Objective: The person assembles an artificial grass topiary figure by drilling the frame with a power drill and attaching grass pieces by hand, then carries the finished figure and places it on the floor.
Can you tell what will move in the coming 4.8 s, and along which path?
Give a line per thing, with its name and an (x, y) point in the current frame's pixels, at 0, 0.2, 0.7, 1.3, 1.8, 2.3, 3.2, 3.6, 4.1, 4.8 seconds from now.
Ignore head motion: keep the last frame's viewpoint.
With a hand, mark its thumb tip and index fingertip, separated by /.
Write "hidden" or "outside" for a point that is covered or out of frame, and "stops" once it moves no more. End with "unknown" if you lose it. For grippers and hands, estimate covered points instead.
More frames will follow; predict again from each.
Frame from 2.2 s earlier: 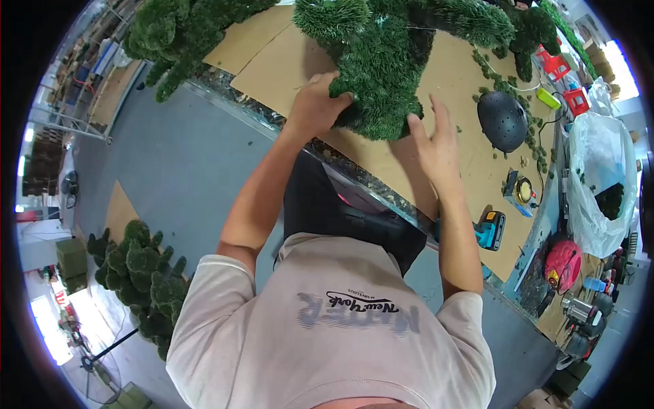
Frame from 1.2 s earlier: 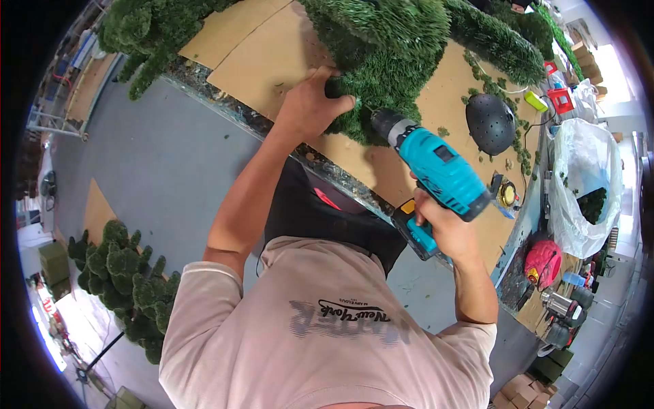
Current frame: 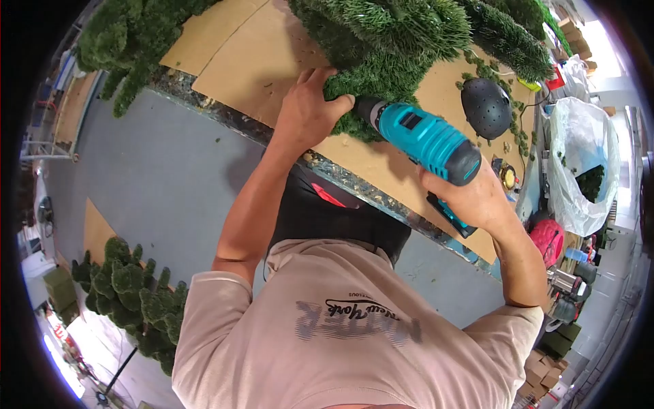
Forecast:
artificial grass topiary figure: (386, 49) (380, 46) (379, 40) (394, 42) (386, 42) (389, 51) (390, 42) (401, 40) (397, 38) (392, 36)
teal cordless power drill: (429, 148) (423, 153) (434, 149) (421, 149) (462, 194) (461, 204) stops
small artificial grass tuft: (441, 120) (441, 120) (441, 120) (441, 120) (441, 120) (441, 120) (452, 122) (389, 123) (370, 109) (361, 103)
left hand: (350, 99)/(332, 72) (349, 97)/(329, 70) (343, 98)/(328, 73) (346, 95)/(335, 72) (343, 96)/(331, 73) (357, 104)/(333, 74) (350, 101)/(328, 68) (360, 110)/(362, 95) (361, 112)/(359, 103) (358, 102)/(354, 100)
right hand: (426, 179)/(431, 165) (419, 181)/(431, 165) (426, 173)/(429, 168) (414, 176)/(416, 160) (446, 217)/(445, 206) (466, 214)/(468, 192) (448, 123)/(447, 115) (389, 133)/(402, 94) (363, 127)/(375, 95) (357, 122)/(365, 103)

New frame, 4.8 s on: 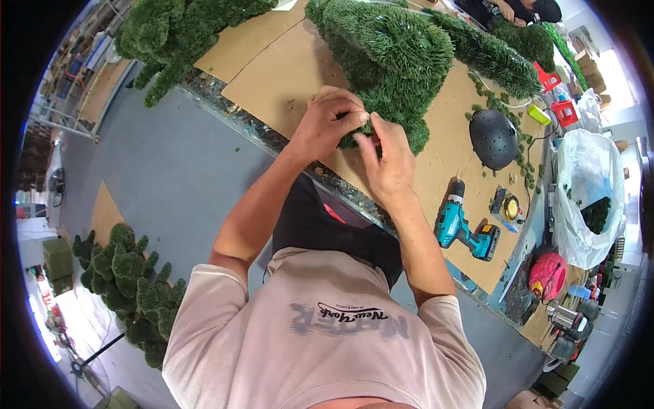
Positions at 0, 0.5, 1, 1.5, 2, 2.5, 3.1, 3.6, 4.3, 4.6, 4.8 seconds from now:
artificial grass topiary figure: (399, 63) (398, 64) (400, 71) (399, 78) (396, 77) (393, 76) (398, 77) (396, 66) (389, 66) (394, 70) (394, 70)
small artificial grass tuft: (368, 122) (369, 126) (435, 163) (499, 206) (528, 226) (520, 215) (493, 172) (353, 126) (315, 73) (321, 72) (316, 64)
left hand: (364, 119)/(362, 119) (367, 116)/(361, 121) (376, 116)/(348, 93) (365, 117)/(349, 100) (364, 113)/(349, 93) (361, 113)/(345, 94) (364, 120)/(348, 105) (361, 114)/(346, 93) stops
right hand: (362, 137)/(370, 120) (366, 135)/(369, 124) (426, 167)/(428, 161) (493, 207)/(493, 203) (519, 225)/(519, 223) (513, 215)/(514, 214) (499, 181)/(502, 174) (381, 129)/(380, 121) (380, 140)/(373, 126) (383, 152)/(374, 135) (376, 142)/(367, 124)

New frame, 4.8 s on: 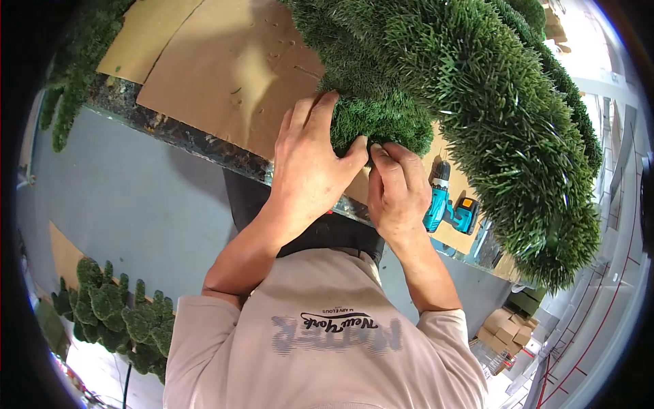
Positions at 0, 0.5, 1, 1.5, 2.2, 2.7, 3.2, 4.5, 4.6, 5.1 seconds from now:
artificial grass topiary figure: (414, 63) (412, 62) (412, 66) (411, 72) (405, 60) (412, 63) (412, 70) (408, 78) (404, 76) (402, 74)
left hand: (356, 143)/(332, 98) (354, 143)/(329, 99) (349, 144)/(330, 103) (351, 140)/(327, 96) (353, 147)/(328, 100) (354, 144)/(329, 98) (355, 143)/(331, 99) (353, 149)/(336, 115) stops
right hand: (381, 163)/(375, 148) (374, 154)/(371, 138) (376, 163)/(374, 150) (375, 171)/(373, 155) (377, 160)/(376, 146) (377, 154)/(378, 139) (371, 166)/(374, 141) (363, 168)/(368, 157) (364, 170)/(367, 162) (369, 172)/(369, 148)

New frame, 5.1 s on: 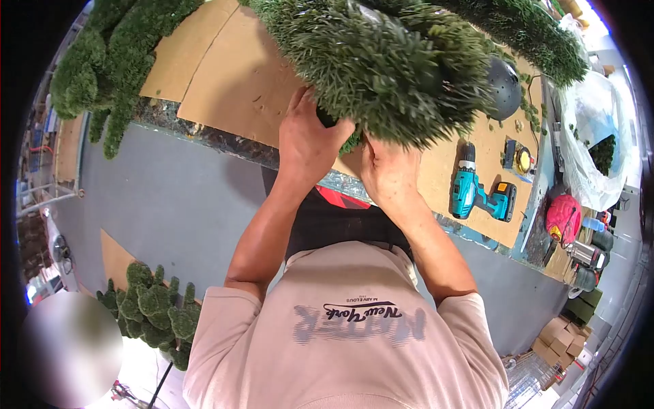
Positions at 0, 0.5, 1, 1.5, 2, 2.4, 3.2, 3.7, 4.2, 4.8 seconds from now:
artificial grass topiary figure: (378, 53) (373, 49) (374, 50) (373, 51) (377, 36) (379, 37) (382, 41) (375, 45) (371, 41) (367, 32)
teal cordless power drill: (473, 191) (473, 191) (473, 191) (473, 191) (473, 191) (473, 191) (473, 191) (473, 191) (473, 189) (501, 125)
left hand: (350, 130)/(333, 105) (348, 117)/(329, 99) (348, 115)/(330, 99) (349, 119)/(332, 95) (351, 119)/(326, 89) (348, 121)/(323, 88) (366, 110)/(327, 85) (359, 104)/(327, 91) (352, 110)/(329, 84) (367, 114)/(319, 78)
right hand: (368, 147)/(361, 123) (372, 150)/(364, 125) (371, 146)/(364, 121) (367, 150)/(364, 126) (372, 142)/(367, 121) (368, 146)/(360, 122) (413, 175)/(413, 152) (462, 203)/(465, 188) (482, 209)/(487, 185) (488, 170)/(490, 153)

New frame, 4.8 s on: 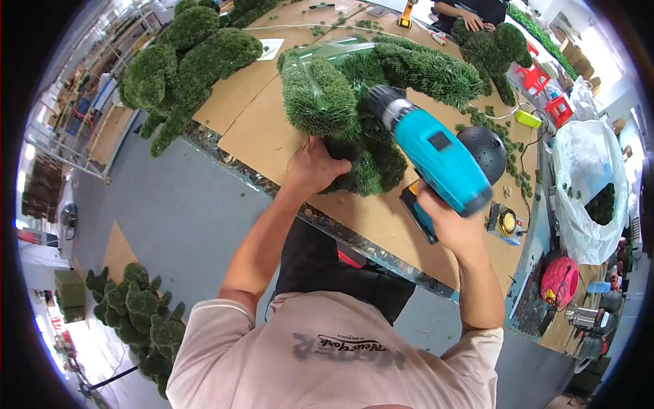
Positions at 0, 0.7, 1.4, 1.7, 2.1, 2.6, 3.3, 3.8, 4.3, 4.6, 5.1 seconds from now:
artificial grass topiary figure: (353, 104) (361, 100) (348, 91) (345, 91) (350, 96) (350, 102) (349, 102) (353, 99) (358, 95) (363, 92) (363, 95)
teal cordless power drill: (434, 162) (419, 153) (369, 134) (374, 117) (428, 200) (432, 240) (425, 243) stops
small artificial grass tuft: hidden hidden hidden hidden hidden hidden hidden (441, 138) (420, 156) (415, 162) (437, 168)
left hand: (345, 163)/(319, 136) (347, 162)/(320, 137) (345, 162)/(324, 135) (345, 161)/(331, 132) (349, 160)/(324, 139) (346, 163)/(334, 144) (347, 160)/(332, 145) (349, 158)/(327, 144) (371, 121)/(355, 82) (374, 113)/(363, 76) (374, 125)/(370, 91)
right hand: (418, 193)/(422, 182) (408, 185)/(420, 173) (399, 158)/(408, 148) (393, 149)/(399, 135) (421, 231)/(433, 198) (436, 253)/(447, 237) (454, 151)/(454, 149) (441, 138)/(441, 135) (417, 154)/(415, 150) (416, 162)/(412, 152) (439, 174)/(436, 166)

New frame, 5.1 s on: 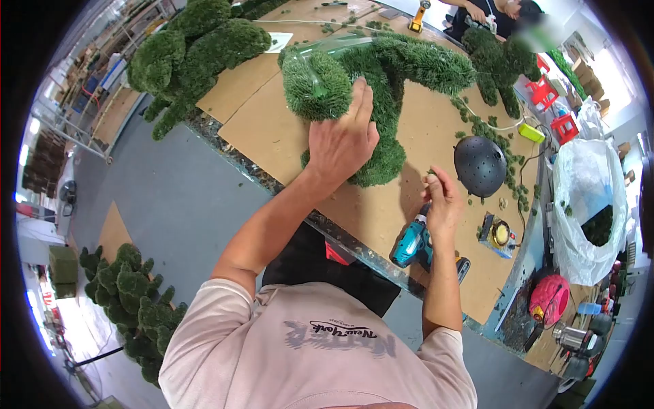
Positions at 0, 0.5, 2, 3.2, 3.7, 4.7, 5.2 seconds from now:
artificial grass topiary figure: (360, 94) (370, 95) (373, 99) (363, 78) stops
small artificial grass tuft: (430, 173) (524, 242) (501, 230) hidden hidden hidden hidden
left hand: (368, 124)/(367, 90) (375, 126)/(373, 93) (371, 126)/(376, 93) (366, 130)/(363, 105) (370, 128)/(361, 96) (375, 127)/(373, 91) (366, 133)/(368, 98)
right hand: (432, 179)/(429, 170) (527, 245)/(527, 242) (508, 231)/(507, 229) (367, 101)/(367, 85) (367, 103)/(363, 83) (371, 86)/(373, 76) (390, 108)/(389, 86)

